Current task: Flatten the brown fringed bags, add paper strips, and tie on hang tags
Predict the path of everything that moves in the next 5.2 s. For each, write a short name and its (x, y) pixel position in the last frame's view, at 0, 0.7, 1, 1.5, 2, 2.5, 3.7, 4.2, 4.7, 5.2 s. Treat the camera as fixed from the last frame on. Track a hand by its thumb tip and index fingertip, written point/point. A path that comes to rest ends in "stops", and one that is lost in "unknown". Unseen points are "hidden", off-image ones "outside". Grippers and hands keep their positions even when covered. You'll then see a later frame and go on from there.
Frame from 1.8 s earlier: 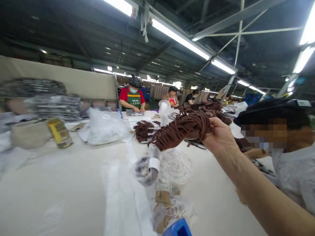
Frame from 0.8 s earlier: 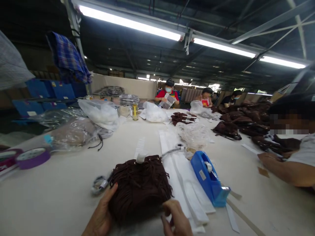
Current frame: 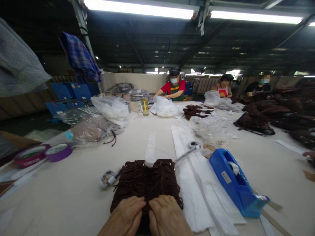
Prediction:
brown fringed bag: (147, 190) (146, 184) (147, 183) (148, 183) (147, 168) (144, 171) (148, 169) (150, 166) (147, 169) (144, 171)
left hand: (139, 215)/(148, 207) (114, 171)/(109, 172) (145, 175)/(148, 167) (123, 172)/(125, 165) (134, 173)/(130, 173) (102, 182)/(100, 183) (129, 173)/(125, 173) (131, 167)/(129, 163) (131, 175)/(127, 172) (128, 169)/(123, 164)
right hand: (154, 213)/(148, 213) (181, 163)/(180, 160) (151, 174)/(149, 170) (178, 162)/(178, 157) (164, 174)/(164, 169) (163, 174)/(164, 172) (175, 176)/(175, 166) (172, 165)/(173, 164) (171, 170)/(171, 166) (163, 172)/(173, 170)

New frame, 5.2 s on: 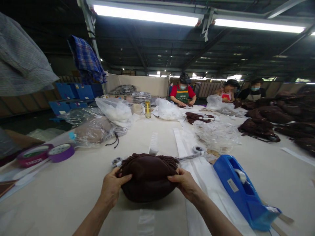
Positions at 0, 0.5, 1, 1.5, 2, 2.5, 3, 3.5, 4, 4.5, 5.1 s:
brown fringed bag: (149, 177) (149, 177) (150, 178) (148, 180) (148, 184) (148, 185) (150, 185) (149, 187) (153, 183) (151, 182) (150, 182)
left hand: (132, 174)/(127, 169) (132, 181)/(127, 178) (132, 179)/(127, 179) (126, 187)/(125, 183) (123, 188)/(120, 188) (124, 192)/(121, 189) (122, 200)/(119, 203) (126, 203)/(116, 180) (147, 199)/(159, 193) (141, 202)/(155, 194) (145, 211)/(152, 193)
right hand: (169, 178)/(179, 177) (167, 179)/(178, 179) (169, 179)/(179, 179) (172, 182)/(172, 178) (174, 183)/(180, 180) (173, 190)/(179, 187) (179, 197)/(177, 194) (181, 199)/(177, 194) (174, 204)/(167, 187) (165, 213)/(155, 193) (149, 193)/(150, 181)

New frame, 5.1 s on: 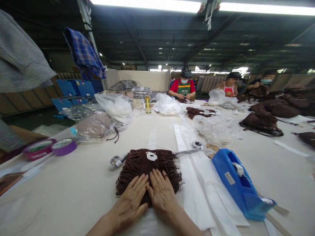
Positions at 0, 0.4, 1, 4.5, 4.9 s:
left hand: (143, 201)/(150, 185) (145, 179)/(145, 168) (141, 181)/(140, 167) (138, 196)/(148, 183) (132, 185)/(148, 180)
right hand: (147, 185)/(148, 173) (148, 188)/(150, 173) (172, 173)/(179, 165) unknown

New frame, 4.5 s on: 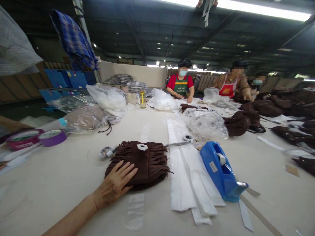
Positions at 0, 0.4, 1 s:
folded white paper sheet: hidden (137, 197) (150, 182)
left hand: (127, 181)/(137, 170) (121, 171)/(138, 167) (124, 187)/(141, 172)

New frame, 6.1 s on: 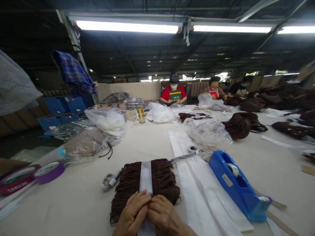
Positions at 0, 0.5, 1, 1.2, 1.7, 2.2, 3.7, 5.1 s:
left hand: (145, 210)/(151, 198) (146, 223)/(153, 208) (145, 218)/(153, 206) (146, 218)/(153, 206) (146, 217)/(153, 204) (145, 215)/(152, 203) (146, 216)/(152, 202) (140, 217)/(141, 201)
right hand: (150, 216)/(144, 217) (173, 229)/(165, 227) outside/(154, 225) (161, 233)/(153, 225) (162, 230)/(154, 222) (155, 227)/(153, 229) outside (146, 204)/(149, 212)

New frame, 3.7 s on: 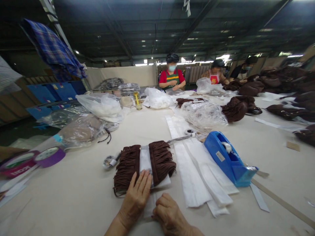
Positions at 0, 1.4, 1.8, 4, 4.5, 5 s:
left hand: (147, 187)/(152, 177) (142, 188)/(142, 176) (144, 198)/(151, 190) (142, 195)/(152, 185) (143, 194)/(152, 185) (146, 198)/(152, 185)
right hand: (154, 209)/(156, 219) (146, 178)/(149, 184) (150, 178)/(151, 183) unknown

